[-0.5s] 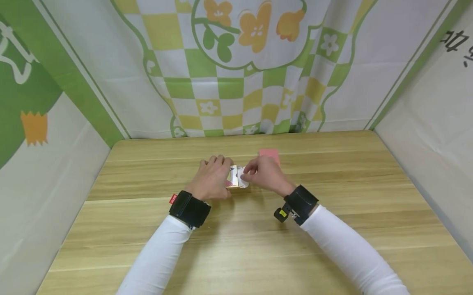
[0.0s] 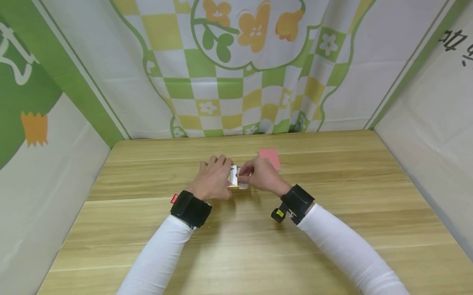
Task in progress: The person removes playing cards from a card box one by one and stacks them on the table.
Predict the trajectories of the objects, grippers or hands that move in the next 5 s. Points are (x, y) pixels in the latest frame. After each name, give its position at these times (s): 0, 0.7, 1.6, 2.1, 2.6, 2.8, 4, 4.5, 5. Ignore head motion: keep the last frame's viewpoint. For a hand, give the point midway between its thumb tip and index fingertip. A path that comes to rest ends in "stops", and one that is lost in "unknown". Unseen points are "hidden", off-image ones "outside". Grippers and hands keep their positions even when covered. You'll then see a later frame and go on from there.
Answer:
pink-backed playing card: hidden hidden (242, 176) (243, 176) (244, 178) (245, 177) (245, 179) (248, 179) (257, 175)
right hand: (232, 178) (232, 178) (240, 175) (240, 174) (234, 181) (234, 180) (237, 180) (244, 182) (253, 180)

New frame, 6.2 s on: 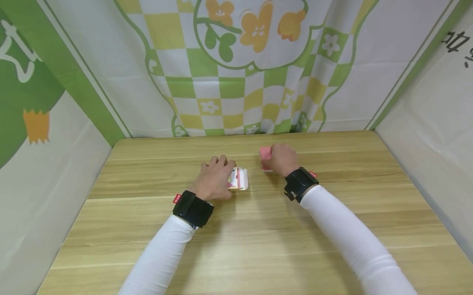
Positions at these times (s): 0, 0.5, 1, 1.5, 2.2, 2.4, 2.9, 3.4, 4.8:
right hand: (261, 161) (260, 161) (260, 162) (260, 162) (259, 163) (259, 163) (260, 162) (250, 161) (243, 181)

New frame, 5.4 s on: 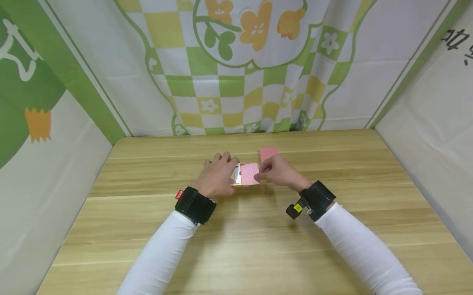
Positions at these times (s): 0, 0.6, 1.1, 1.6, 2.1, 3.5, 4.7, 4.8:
pink-backed playing card: (250, 174) (251, 177) (250, 178) (253, 177) (264, 160) (265, 154) stops
right hand: (250, 178) (242, 178) (242, 180) (252, 180) (262, 168) (260, 159) stops

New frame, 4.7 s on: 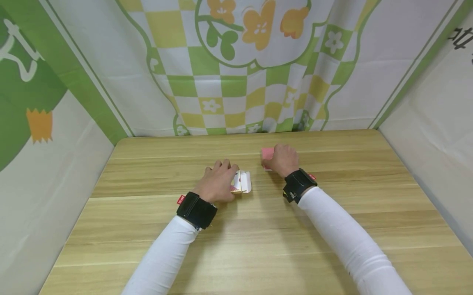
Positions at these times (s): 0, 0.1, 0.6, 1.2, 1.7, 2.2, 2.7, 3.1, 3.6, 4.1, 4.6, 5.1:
right hand: (262, 161) (262, 161) (262, 161) (262, 162) (263, 160) (247, 165) (240, 181) (241, 184) (245, 183) (253, 183) (252, 177) (244, 181)

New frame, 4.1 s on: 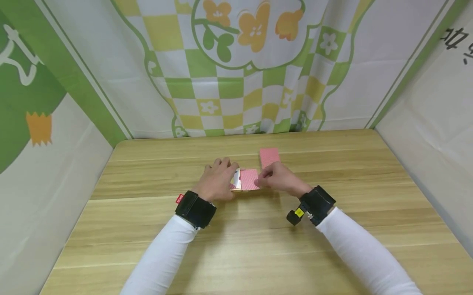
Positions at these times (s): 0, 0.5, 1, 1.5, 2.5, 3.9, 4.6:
pink-backed playing card: (249, 179) (250, 180) (250, 181) (250, 182) (258, 179) (268, 156) (266, 155)
right hand: (251, 183) (250, 177) (242, 182) (242, 183) (257, 183) (263, 159) (261, 161)

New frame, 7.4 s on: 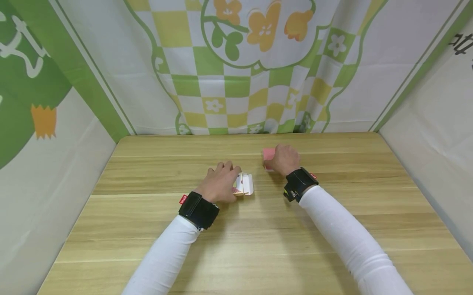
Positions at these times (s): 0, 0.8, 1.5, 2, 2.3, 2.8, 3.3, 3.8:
right hand: (264, 162) (263, 162) (246, 181) (243, 183) (242, 184) (247, 184) (257, 182) (258, 179)

